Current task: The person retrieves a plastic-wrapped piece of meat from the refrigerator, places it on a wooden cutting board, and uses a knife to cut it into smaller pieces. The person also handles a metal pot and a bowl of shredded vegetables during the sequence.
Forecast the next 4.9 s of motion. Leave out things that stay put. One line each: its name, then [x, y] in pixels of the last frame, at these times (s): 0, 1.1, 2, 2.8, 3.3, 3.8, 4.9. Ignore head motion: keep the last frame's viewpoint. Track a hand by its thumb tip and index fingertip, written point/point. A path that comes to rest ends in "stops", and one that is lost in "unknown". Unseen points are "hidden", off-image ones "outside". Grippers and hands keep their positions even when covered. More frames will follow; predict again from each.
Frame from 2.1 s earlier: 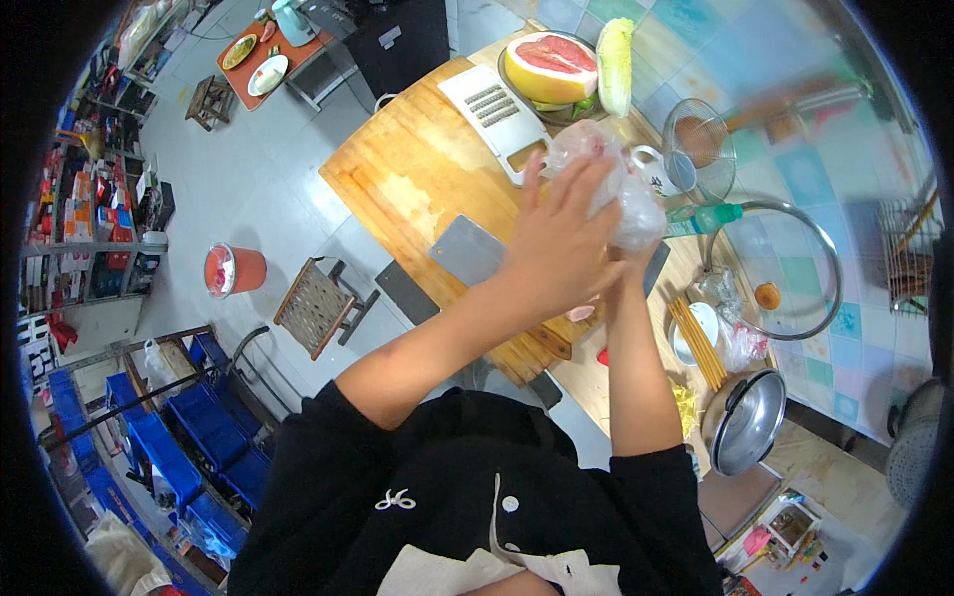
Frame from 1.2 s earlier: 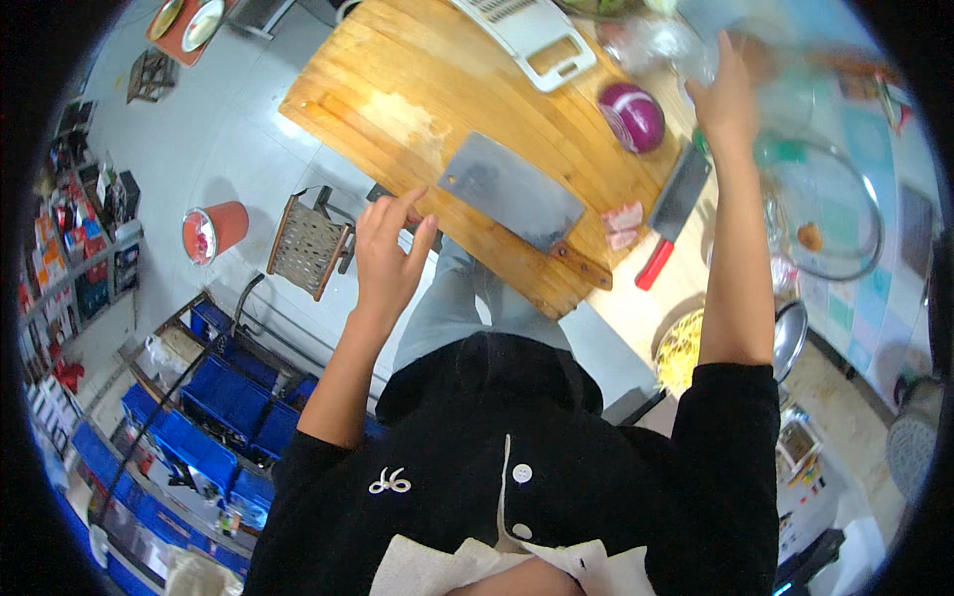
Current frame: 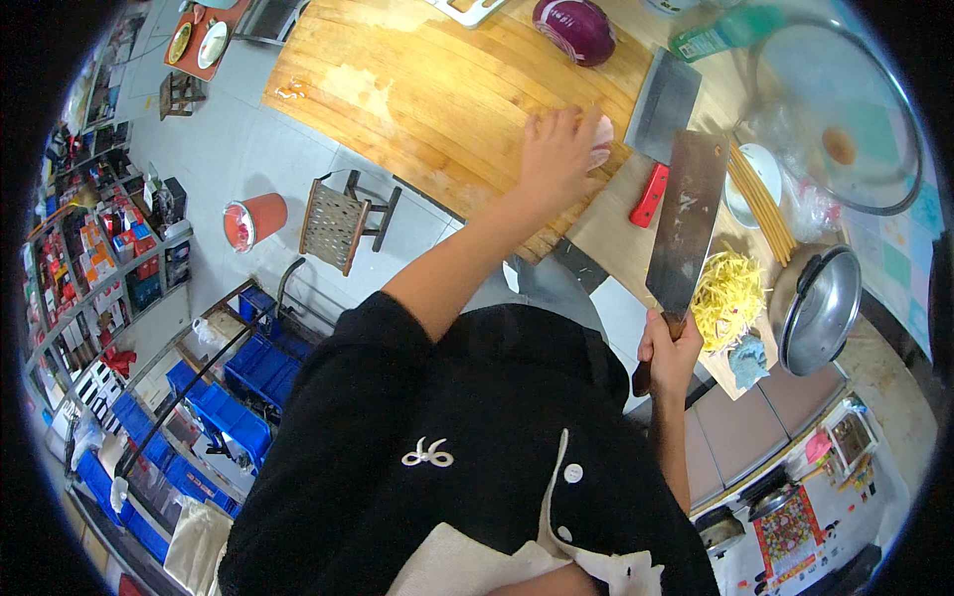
cleaver with wooden handle: [684, 238] [498, 180] [469, 173] [524, 175] [532, 177] [584, 179] [587, 191]
larger piece of pork belly: [601, 134] [512, 142] [520, 134] hidden hidden [572, 148] [572, 148]
smaller piece of pork belly: [598, 156] hidden hidden hidden hidden [510, 155] [500, 155]
left hand: [598, 170]/[593, 112] [527, 154]/[503, 127] [527, 157]/[508, 126] [599, 85]/[585, 32] [559, 71]/[549, 23] [509, 166]/[511, 142] [507, 162]/[496, 140]
right hand: [648, 308]/[653, 308] [613, 218]/[597, 232] [606, 211]/[615, 260] [580, 211]/[584, 230] [572, 212]/[575, 226] [637, 240]/[621, 282] [637, 249]/[618, 295]

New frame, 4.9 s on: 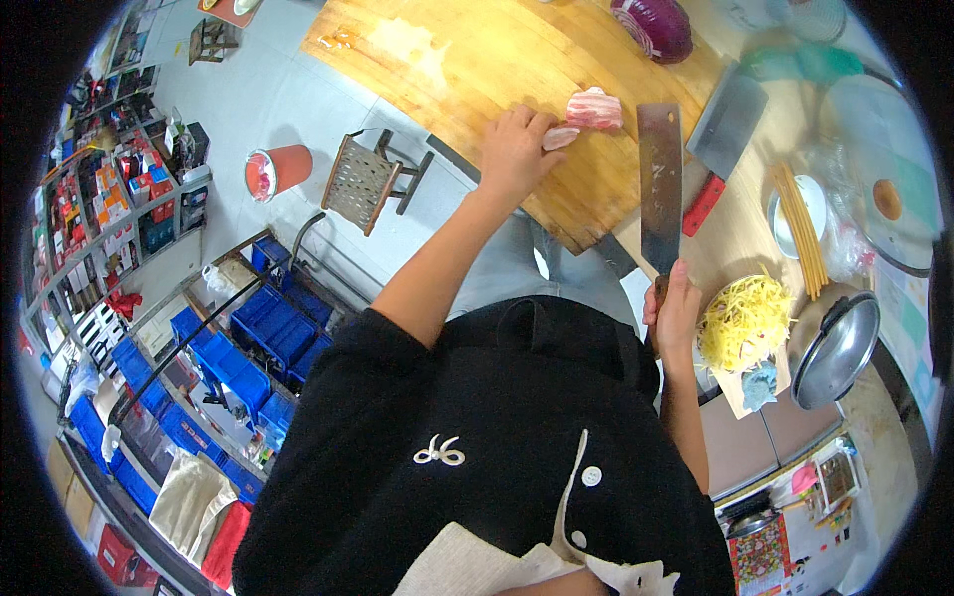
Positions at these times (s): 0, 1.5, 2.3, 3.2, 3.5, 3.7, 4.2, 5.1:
cleaver with wooden handle: [660, 197] [611, 183] [618, 184] [603, 125] [602, 161] [598, 151] [593, 112] [585, 120]
larger piece of pork belly: [593, 109] [596, 143] hidden [597, 146] [604, 150] [603, 150] [596, 141] [593, 150]
smaller piece of pork belly: [559, 137] [615, 86] stops
left hand: [563, 145]/[554, 121] [581, 177]/[599, 154] [588, 168]/[600, 141] [591, 173]/[597, 147] [591, 170]/[594, 145] stops
right hand: [683, 259]/[656, 300] [648, 257]/[660, 237] [661, 256]/[667, 237] [628, 188]/[637, 178] [645, 233]/[655, 221] [637, 222]/[647, 209] [622, 180]/[624, 178] [625, 186]/[626, 184]

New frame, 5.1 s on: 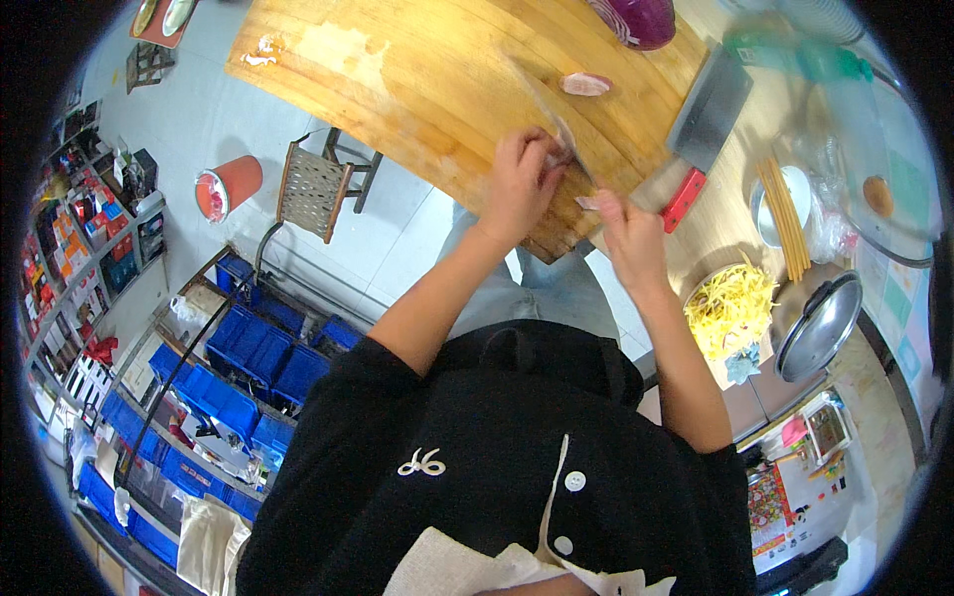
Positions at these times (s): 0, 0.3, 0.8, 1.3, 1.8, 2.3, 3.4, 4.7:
cleaver with wooden handle: [550, 119] [565, 158] [557, 141] [596, 129] [579, 172] [528, 114] [553, 141] [573, 175]
right hand: [600, 194]/[599, 186] [617, 243]/[626, 222] [604, 226]/[618, 213] [629, 211]/[634, 206] [628, 259]/[639, 241] [587, 193]/[594, 173] [598, 210]/[612, 191] [628, 258]/[634, 241]

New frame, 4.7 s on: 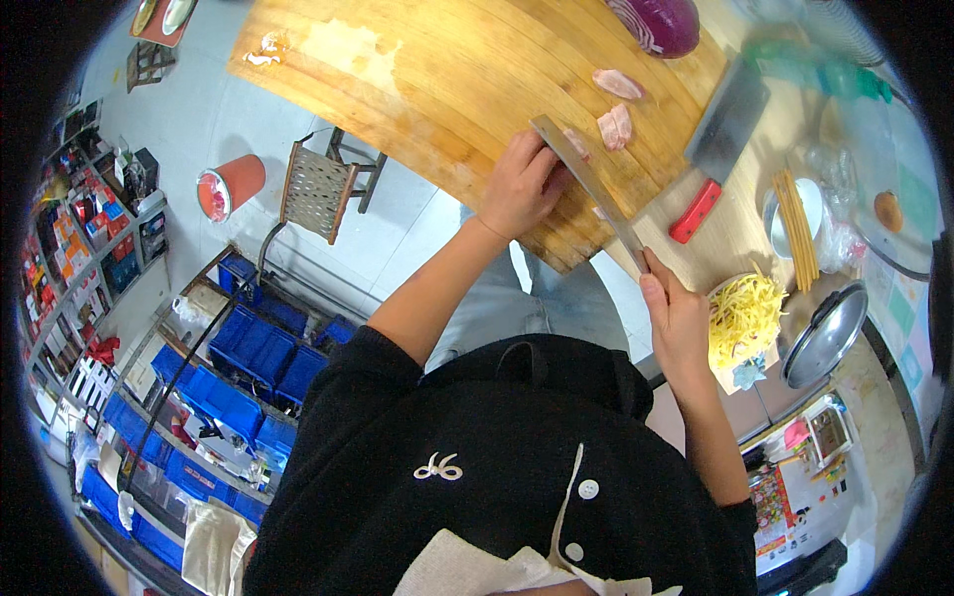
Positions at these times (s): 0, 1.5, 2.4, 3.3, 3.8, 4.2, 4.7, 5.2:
cleaver with wooden handle: [590, 185] [574, 164] [588, 150] [562, 143] [579, 181] [537, 127] [582, 182] [548, 129]
right hand: [646, 272]/[650, 253] [628, 249]/[634, 227] [633, 246]/[636, 230] [609, 220]/[616, 207] [627, 271]/[638, 254] [591, 208]/[603, 191] [633, 272]/[638, 262] [599, 207]/[603, 191]

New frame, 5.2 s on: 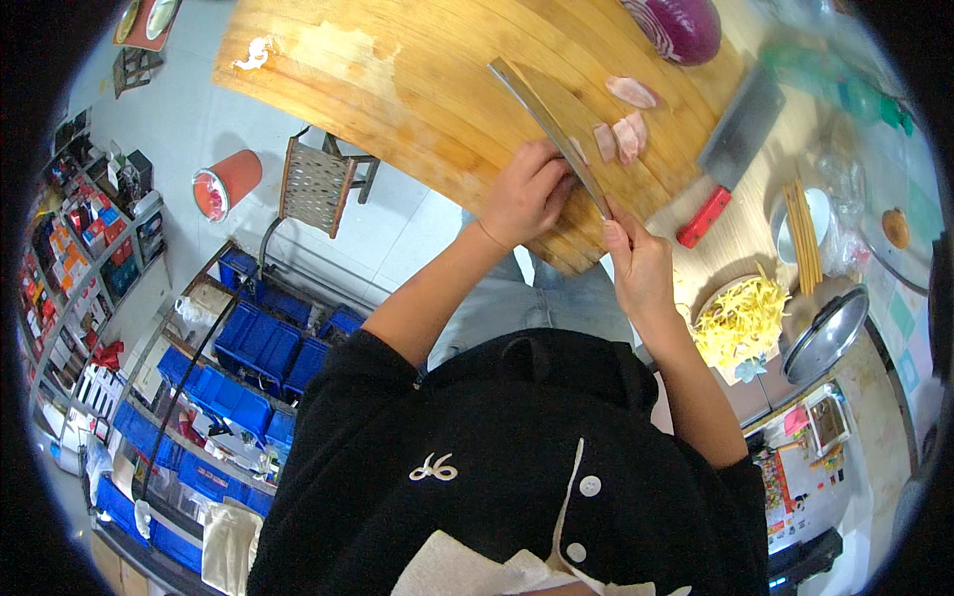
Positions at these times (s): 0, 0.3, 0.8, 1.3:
cleaver with wooden handle: [556, 134] [594, 154] [579, 162] [612, 148]
right hand: [609, 218]/[612, 198] [638, 256]/[641, 234] [622, 259]/[626, 242] [653, 249]/[643, 244]

